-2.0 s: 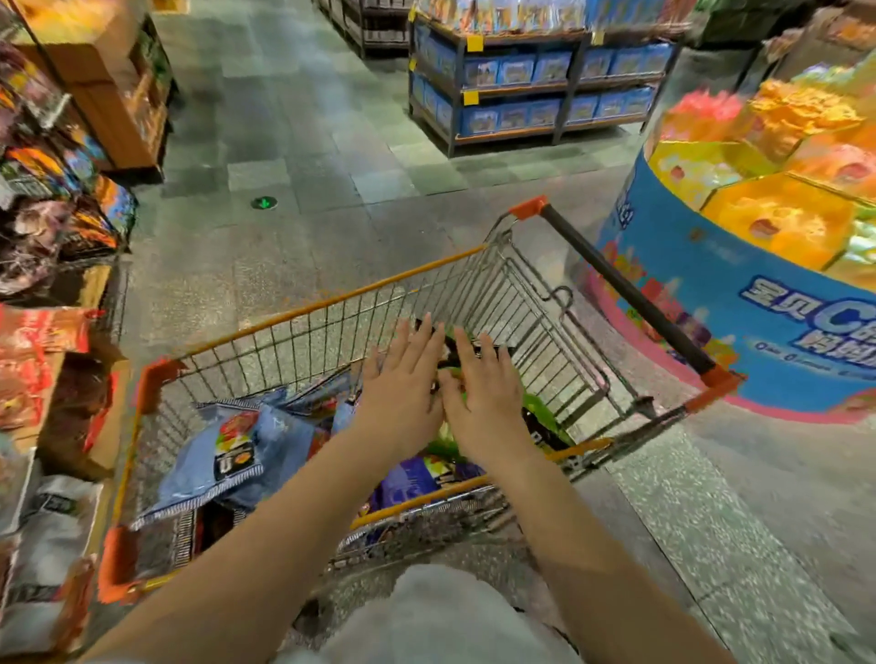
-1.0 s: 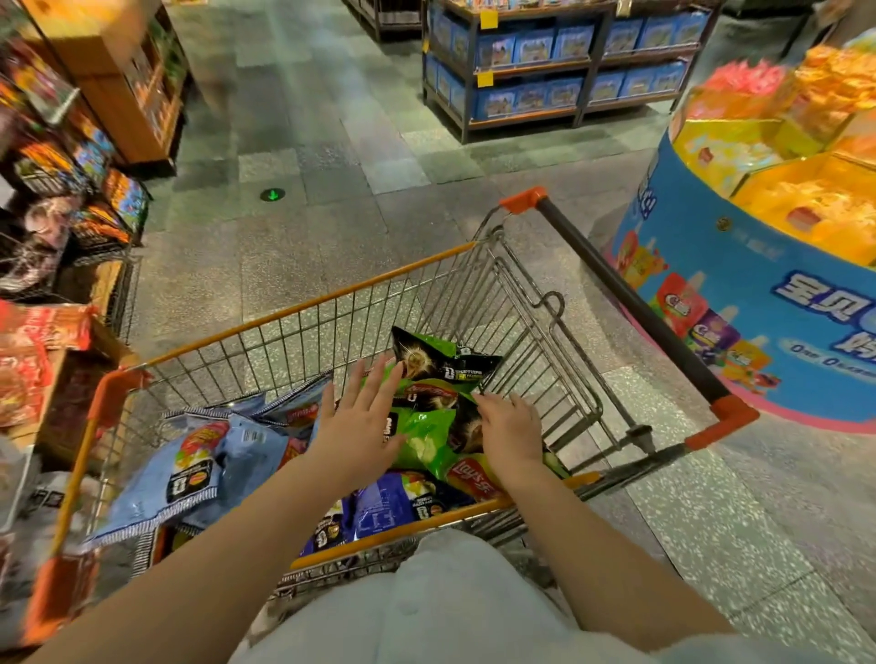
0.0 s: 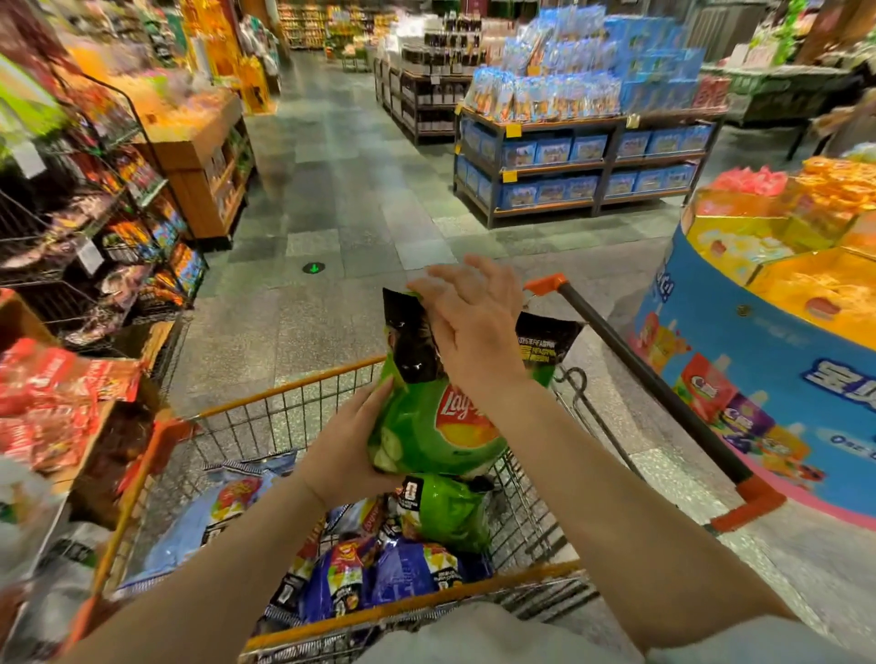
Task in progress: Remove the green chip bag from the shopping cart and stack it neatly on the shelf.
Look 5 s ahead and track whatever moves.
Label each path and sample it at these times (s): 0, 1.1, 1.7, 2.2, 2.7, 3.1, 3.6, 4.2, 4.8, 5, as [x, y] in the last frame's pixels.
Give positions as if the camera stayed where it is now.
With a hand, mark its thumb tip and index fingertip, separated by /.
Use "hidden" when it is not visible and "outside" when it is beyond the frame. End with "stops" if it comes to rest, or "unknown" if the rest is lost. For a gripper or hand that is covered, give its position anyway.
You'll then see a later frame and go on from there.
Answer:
green Lay's chip bag: [458, 394] [170, 401] hidden hidden hidden hidden hidden hidden hidden hidden
left hand: [414, 469]/[394, 368] [187, 521]/[57, 452] unknown
right hand: [432, 302]/[413, 284] [238, 470]/[250, 366] unknown

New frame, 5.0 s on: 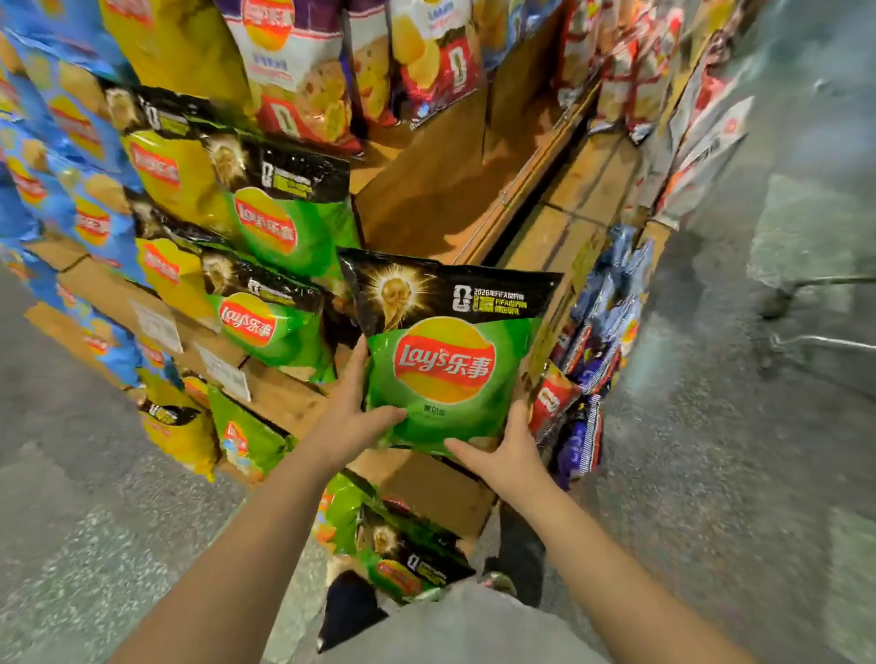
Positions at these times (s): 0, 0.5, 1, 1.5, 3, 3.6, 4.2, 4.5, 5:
green Lay's chip bag: [443, 356] [419, 360] [422, 390] [406, 389] stops
green Lay's chip bag: [263, 319] [263, 319] [263, 319] [263, 319] [321, 333] [341, 337] [324, 321] stops
left hand: [408, 404]/[363, 335] [379, 392]/[390, 354] [378, 415]/[385, 359] [331, 375]/[321, 317] [269, 346]/[242, 278] [290, 345]/[252, 281] [395, 424]/[411, 368] outside/[612, 640] unknown
right hand: [448, 442]/[498, 377] [404, 425]/[488, 396] [406, 447]/[482, 416] [386, 434]/[450, 409] [271, 354]/[293, 300] [283, 372]/[318, 319] [402, 437]/[437, 388] outside unknown

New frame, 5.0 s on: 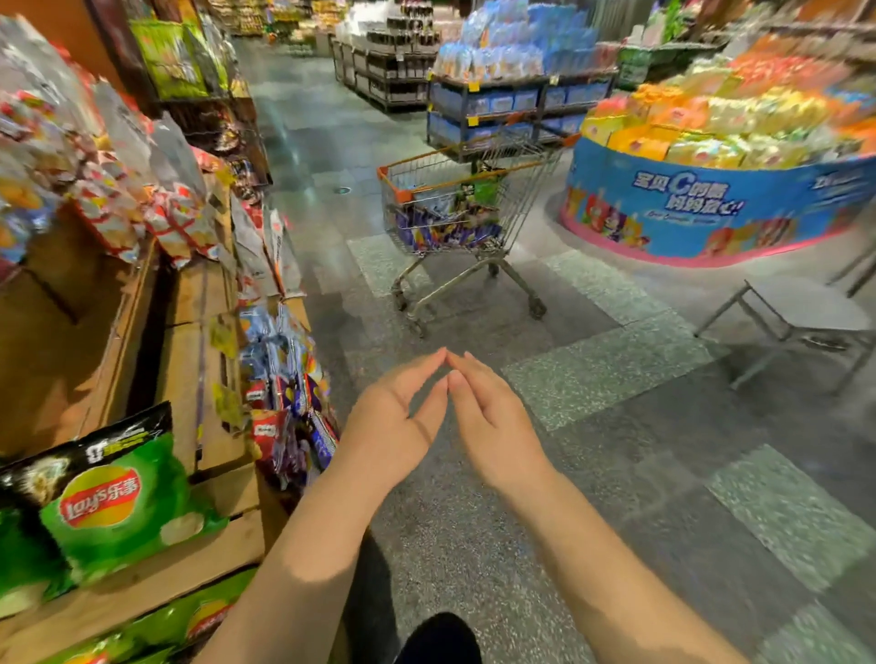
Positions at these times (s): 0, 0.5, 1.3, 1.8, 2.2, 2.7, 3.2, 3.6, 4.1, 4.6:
green Lay's chip bag: [485, 189] [485, 189] [485, 189] [485, 189] [485, 189] [485, 189] [485, 189] [485, 189] [480, 190] [483, 171]
left hand: [445, 381]/[448, 344] [529, 298]/[536, 278] [521, 201]/[517, 179] [504, 162]/[502, 146] [493, 145]/[489, 135] [491, 152]/[489, 137] [484, 153]/[479, 130] [480, 157]/[477, 132] [473, 166]/[466, 146] [470, 165]/[466, 142]
right hand: [448, 376]/[437, 350] [532, 297]/[526, 282] [530, 197]/[530, 187] [513, 162]/[512, 151] [499, 147]/[499, 137] [501, 147]/[502, 136] [492, 153]/[492, 141] [487, 165]/[487, 156] [488, 174]/[484, 173] [489, 156]/[488, 154]

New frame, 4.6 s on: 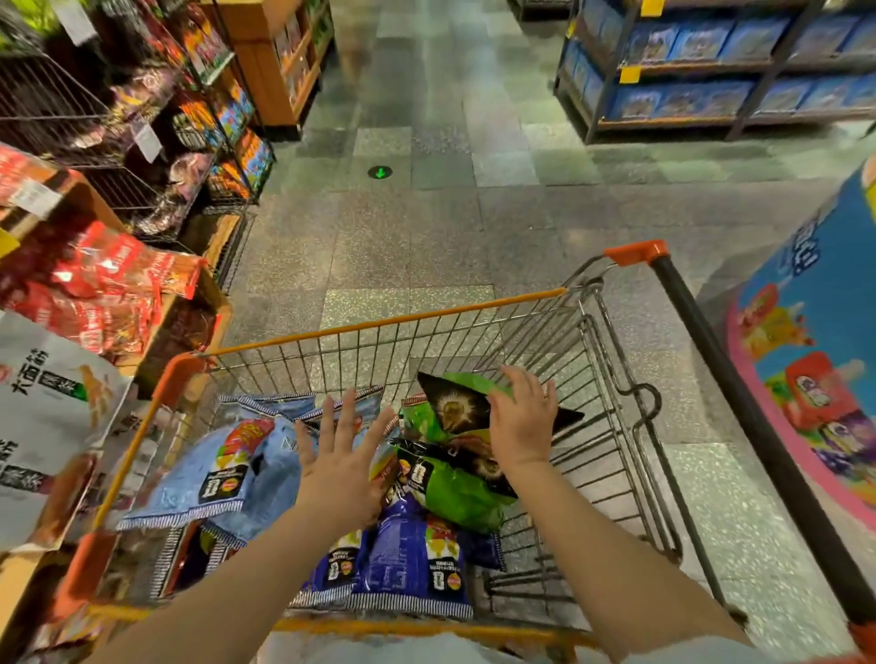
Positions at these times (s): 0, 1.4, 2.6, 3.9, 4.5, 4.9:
green Lay's chip bag: [476, 411] [332, 393] hidden hidden hidden hidden
left hand: [389, 462]/[382, 400] [320, 508]/[270, 396] unknown
right hand: [491, 405]/[488, 402] [409, 408]/[446, 341] outside unknown

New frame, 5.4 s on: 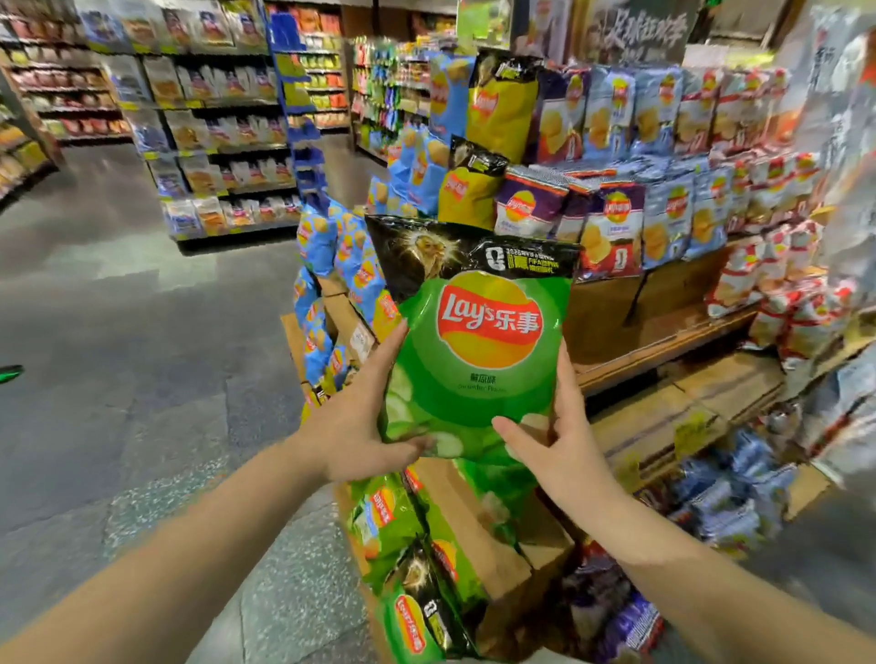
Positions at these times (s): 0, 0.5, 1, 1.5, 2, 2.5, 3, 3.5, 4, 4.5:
green Lay's chip bag: [476, 340] [467, 375] [466, 428] [466, 455] [484, 467] [477, 478] [479, 476] [476, 459] [482, 457] [471, 458]
left hand: [434, 441]/[405, 315] [404, 426]/[410, 337] [392, 443]/[434, 364] [403, 476]/[440, 401] [428, 483]/[457, 423] [436, 498]/[449, 434] [448, 478]/[455, 428] [416, 489]/[456, 463] [444, 476]/[473, 440] [425, 456]/[474, 419]
right hand: [495, 425]/[551, 337] [448, 431]/[512, 392] [414, 467]/[486, 479] [427, 497]/[482, 499] [451, 504]/[494, 508] [444, 511]/[484, 512] [455, 509]/[504, 516] [423, 510]/[482, 474] [452, 500]/[489, 474] [446, 454]/[486, 440]

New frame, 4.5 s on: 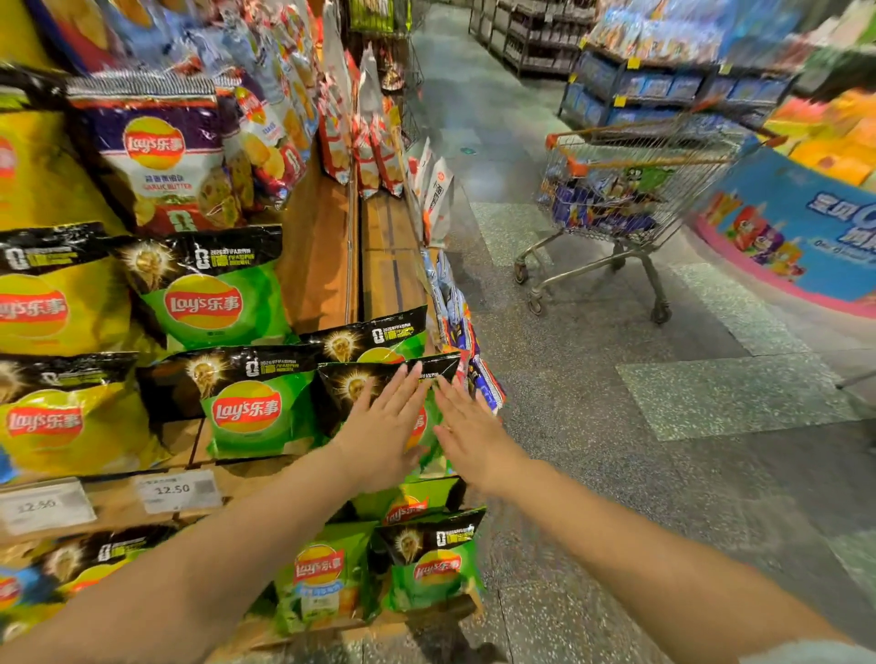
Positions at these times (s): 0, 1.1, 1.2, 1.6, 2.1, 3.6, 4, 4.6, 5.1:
left hand: [430, 439]/[427, 370] [837, 364]/[836, 302] [824, 351]/[826, 296] [785, 248]/[791, 209] [741, 199]/[753, 180] [671, 114]/[681, 89] [669, 126]/[675, 99] [653, 124]/[647, 108] [639, 130]/[632, 115]
right hand: [435, 418]/[437, 376] [841, 351]/[807, 319] [832, 341]/[803, 312] [787, 240]/[768, 233] [739, 198]/[727, 200] [672, 108]/[675, 102] [672, 122]/[680, 112] [651, 153]/[651, 145] [638, 163]/[635, 157]

